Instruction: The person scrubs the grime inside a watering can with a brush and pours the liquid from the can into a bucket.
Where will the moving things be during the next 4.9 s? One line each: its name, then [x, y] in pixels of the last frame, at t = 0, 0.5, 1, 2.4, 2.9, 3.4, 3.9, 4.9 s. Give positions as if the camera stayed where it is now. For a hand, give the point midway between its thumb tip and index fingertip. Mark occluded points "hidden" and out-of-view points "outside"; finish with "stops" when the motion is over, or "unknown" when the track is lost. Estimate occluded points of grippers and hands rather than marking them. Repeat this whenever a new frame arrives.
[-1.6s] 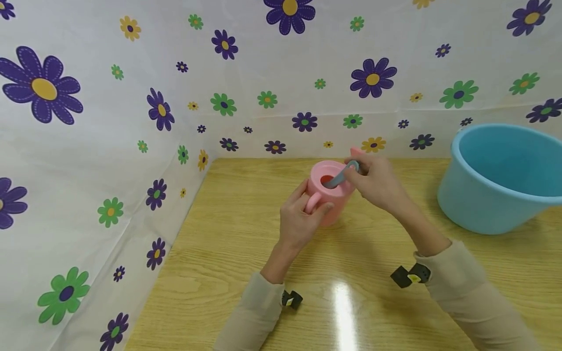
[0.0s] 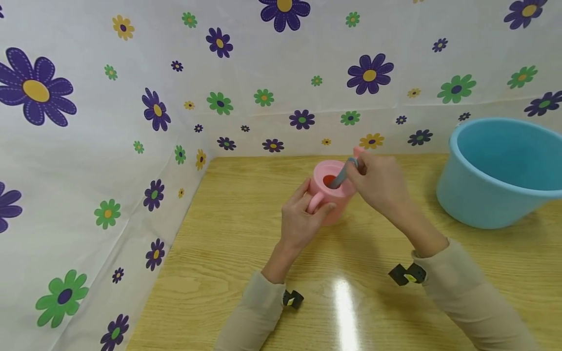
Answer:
small blue-gray brush: [342, 175] [339, 173] [337, 170] [334, 169] [334, 168] [329, 168] [328, 166] [333, 172]
right hand: [342, 171] [333, 169] [333, 160] [328, 163] [327, 165] [325, 171] [321, 169] [325, 173]

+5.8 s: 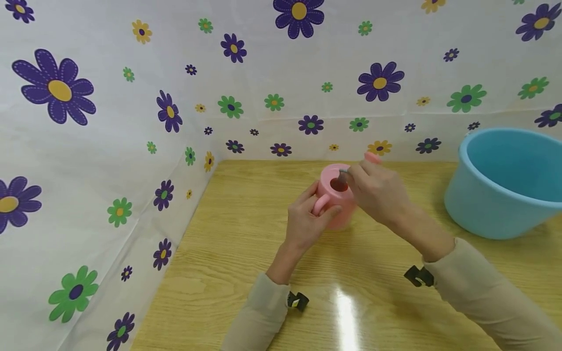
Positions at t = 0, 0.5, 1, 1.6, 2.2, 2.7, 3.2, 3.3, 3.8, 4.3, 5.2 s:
pink watering can: [338, 195] [339, 195] [342, 196] [343, 197] [347, 200] [344, 199] [345, 201] [346, 201] [350, 201] [352, 205] [358, 205]
small blue-gray brush: [342, 176] [344, 178] [348, 180] [350, 181] [351, 184] [358, 186] [352, 191] [353, 189] [354, 186] [353, 190] [363, 199]
left hand: [322, 209] [324, 208] [328, 203] [330, 204] [332, 207] [330, 208] [332, 209] [332, 211] [333, 208] [335, 213] [337, 224]
right hand: [335, 176] [339, 178] [340, 179] [344, 178] [341, 185] [339, 191] [339, 185] [339, 186] [351, 177] [349, 184] [360, 198]

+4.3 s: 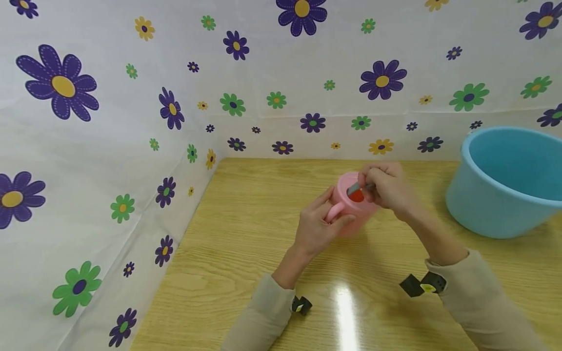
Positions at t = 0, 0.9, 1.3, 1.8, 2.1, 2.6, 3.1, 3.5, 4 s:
small blue-gray brush: [355, 188] [365, 197] [368, 195] [373, 196] [369, 199] [368, 197] [367, 198] [375, 195] [377, 197]
left hand: [337, 211] [338, 222] [337, 212] [334, 223] [337, 225] stops
right hand: [351, 182] [362, 196] [372, 198] [375, 197] [368, 198] [368, 199] [367, 198] [377, 196] [378, 196]

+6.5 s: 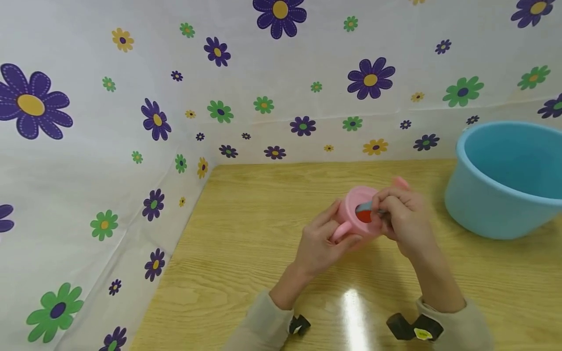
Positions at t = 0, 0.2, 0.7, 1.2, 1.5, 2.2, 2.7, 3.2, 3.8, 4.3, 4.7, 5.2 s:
left hand: [335, 235] [334, 237] [334, 237] [333, 237] [337, 230] [332, 234] [331, 236] [331, 235] [334, 226] [328, 234] [333, 223] [327, 232]
right hand: [362, 204] [356, 207] [357, 206] [356, 208] [365, 205] [358, 207] [356, 208] [356, 194] [358, 203] [365, 206] [358, 204] [357, 201]

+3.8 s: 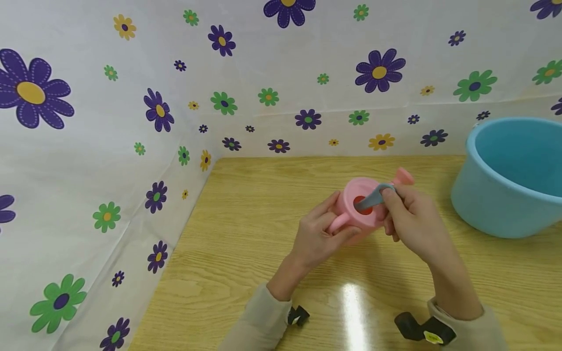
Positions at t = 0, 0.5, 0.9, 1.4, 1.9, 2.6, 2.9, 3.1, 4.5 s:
right hand: [365, 199] [372, 203] [365, 200] [364, 198] [367, 195] [371, 188] [368, 192] [373, 185] [360, 203]

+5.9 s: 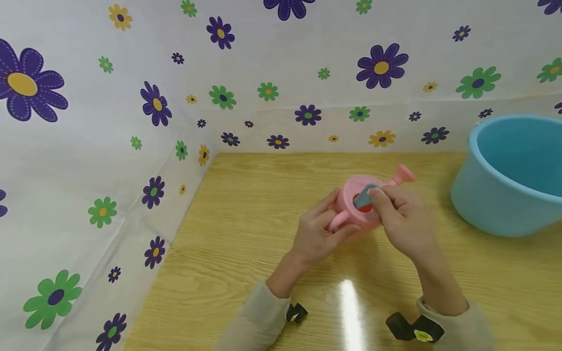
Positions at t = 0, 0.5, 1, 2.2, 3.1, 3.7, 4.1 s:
right hand: [361, 202] [358, 203] [362, 201] [366, 194] [365, 194] [367, 191] [371, 190]

